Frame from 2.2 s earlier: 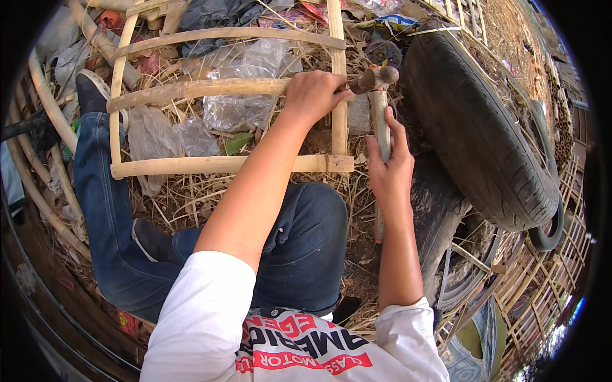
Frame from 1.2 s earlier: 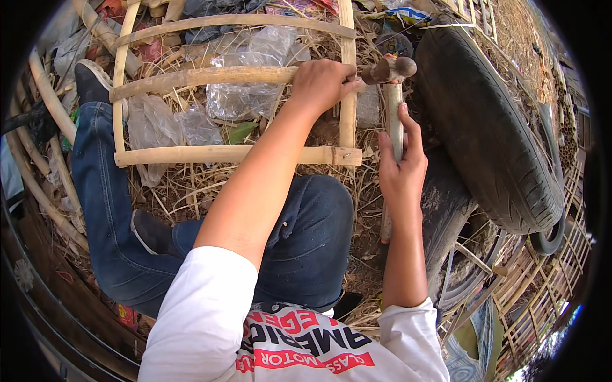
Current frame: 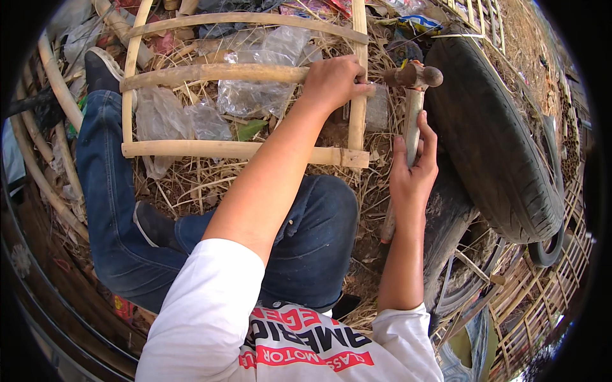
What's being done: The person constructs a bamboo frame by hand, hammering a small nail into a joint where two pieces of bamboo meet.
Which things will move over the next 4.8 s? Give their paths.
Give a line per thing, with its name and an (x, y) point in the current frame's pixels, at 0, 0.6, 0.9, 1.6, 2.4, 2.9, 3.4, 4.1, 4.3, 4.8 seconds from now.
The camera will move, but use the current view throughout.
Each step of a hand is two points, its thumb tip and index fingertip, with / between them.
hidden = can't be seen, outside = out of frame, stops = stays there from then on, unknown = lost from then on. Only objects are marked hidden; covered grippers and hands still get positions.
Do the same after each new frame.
ball-peen hammer: (411, 132) (404, 132) (412, 131) (397, 126) (396, 130) (394, 143) (405, 134) (395, 128) stops
bamboo slat frame: (249, 18) (247, 21) (249, 19) (243, 31) (239, 46) (249, 18) (248, 20) (242, 32) (243, 44) (242, 54)
right hand: (400, 138)/(419, 114) (389, 139)/(406, 113) (396, 137)/(413, 112) (388, 135)/(401, 109) (388, 136)/(402, 113) (384, 150)/(404, 125) (390, 138)/(411, 116) (389, 135)/(406, 114) stops

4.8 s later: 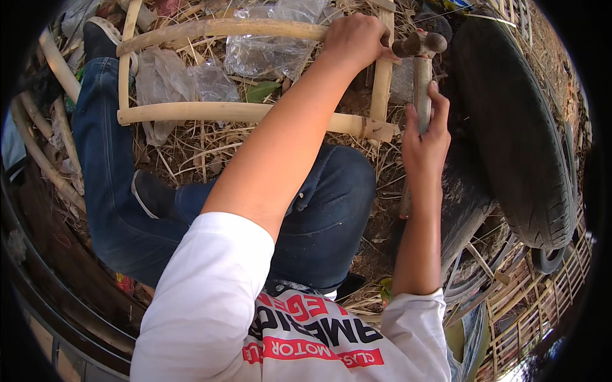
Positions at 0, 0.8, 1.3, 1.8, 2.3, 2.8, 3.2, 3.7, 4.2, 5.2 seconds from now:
ball-peen hammer: (422, 107) (431, 125) (427, 118) (433, 113) (432, 108) (425, 107) (442, 117) (438, 114) (437, 113) (428, 114)
bamboo slat frame: (254, 14) outside outside outside outside outside (264, 13) (262, 17) (260, 21) (260, 31)
left hand: (398, 64)/(381, 45) (381, 63)/(381, 47) (351, 57)/(363, 43) (356, 50)/(357, 51) (354, 54)/(357, 52) stops

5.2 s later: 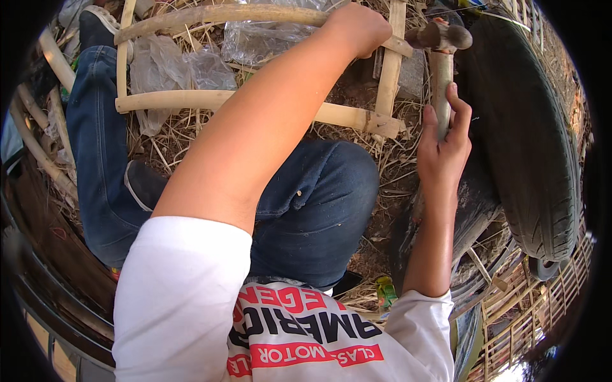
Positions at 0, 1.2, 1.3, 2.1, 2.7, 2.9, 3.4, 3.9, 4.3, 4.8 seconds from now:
ball-peen hammer: (441, 105) (411, 180) (411, 179) (374, 218) stops
bamboo slat frame: (260, 13) outside outside outside outside outside stops
left hand: (363, 41)/(366, 36) (349, 38)/(357, 30) (348, 39)/(358, 28) (331, 40)/(347, 21) (327, 43)/(338, 27) (318, 43)/(337, 9) (141, 67)/(124, 49) (266, 2)/outside (316, 65)/(310, 22) (310, 39)/(307, 29)
right hand: (425, 102)/(443, 82) (402, 169)/(419, 163) (401, 169)/(416, 163) (397, 32)/(413, 19) (384, 28)/(391, 16) (385, 30)/(391, 18) (385, 27)/(392, 17) (393, 21)/(401, 14) (394, 25)/(402, 19) (396, 95)/(421, 45)

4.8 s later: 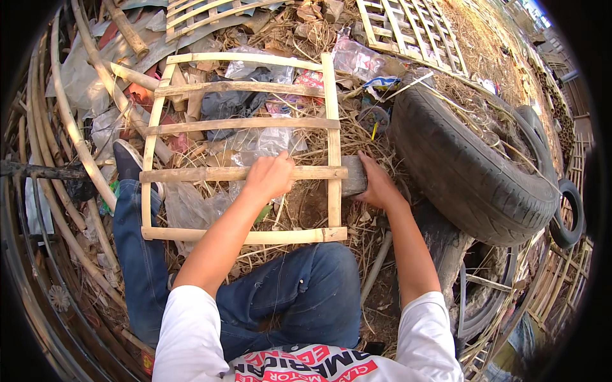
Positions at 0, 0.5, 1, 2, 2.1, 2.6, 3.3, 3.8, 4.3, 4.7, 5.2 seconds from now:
bamboo slat frame: (242, 123) (245, 123) (249, 127) (246, 122) (247, 124) (245, 123) (249, 135) (248, 138) (247, 136) (248, 135) (254, 134)
grey stone block: (351, 176) (341, 145) (338, 138) stops
left hand: (285, 179)/(282, 172) (282, 180)/(280, 171) (295, 183)/(289, 163) (325, 137)/(308, 120) (324, 137)/(308, 121) (327, 144)/(310, 118) (332, 165)/(311, 136) (331, 162)/(309, 136) stops
right hand: (356, 196)/(361, 151) (339, 169)/(351, 127) (339, 162)/(348, 122) (329, 162)/(331, 172) (329, 163)/(330, 173) (327, 161)/(329, 170) (328, 179)/(332, 187) (328, 170)/(332, 181) (329, 169)/(333, 182) (329, 166)/(333, 182) (351, 165)/(349, 172)

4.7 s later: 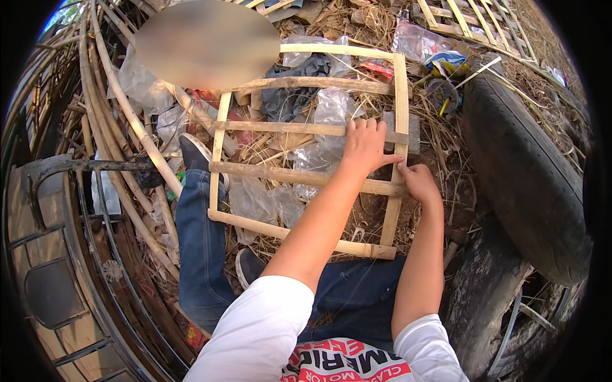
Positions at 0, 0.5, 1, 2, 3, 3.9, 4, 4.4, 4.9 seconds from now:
left hand: (399, 159)/(377, 130) (401, 156)/(377, 127) (396, 153)/(374, 118) (395, 152)/(375, 116) (391, 147)/(375, 111) (394, 152)/(373, 123) (395, 154)/(375, 127) stops
right hand: (397, 163)/(401, 180) (418, 163)/(417, 171) (442, 292)/(444, 288) (415, 334)/(426, 325) (425, 339)/(433, 337) (423, 321)/(426, 318) (423, 322)/(427, 319) (437, 311)/(437, 312) (417, 132)/(420, 127)

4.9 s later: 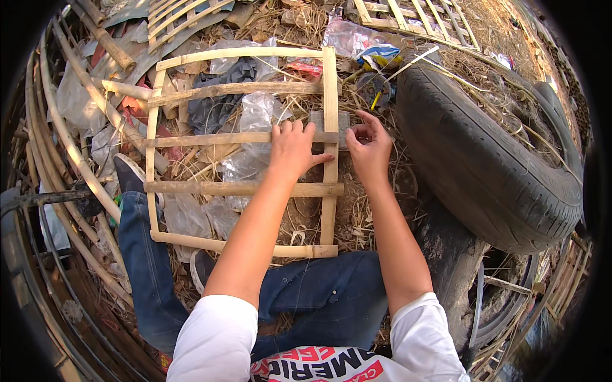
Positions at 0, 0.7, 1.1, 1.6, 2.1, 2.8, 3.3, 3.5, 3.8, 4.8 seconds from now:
left hand: (330, 157)/(308, 131) (328, 159)/(310, 133) (331, 159)/(311, 135) (327, 153)/(317, 124) (333, 141)/(329, 133) (336, 139)/(328, 139) (331, 135)/(322, 136) (337, 135)/(328, 135) (337, 135)/(328, 135) (342, 134)/(334, 133)
right hand: (348, 129)/(351, 124) (338, 137)/(337, 129) (340, 138)/(340, 131) (339, 138)/(337, 130) (342, 141)/(336, 132) (388, 153)/(393, 132) (396, 256)/(404, 242) (395, 268)/(402, 253) (391, 265)/(403, 250) (396, 250)/(410, 241)

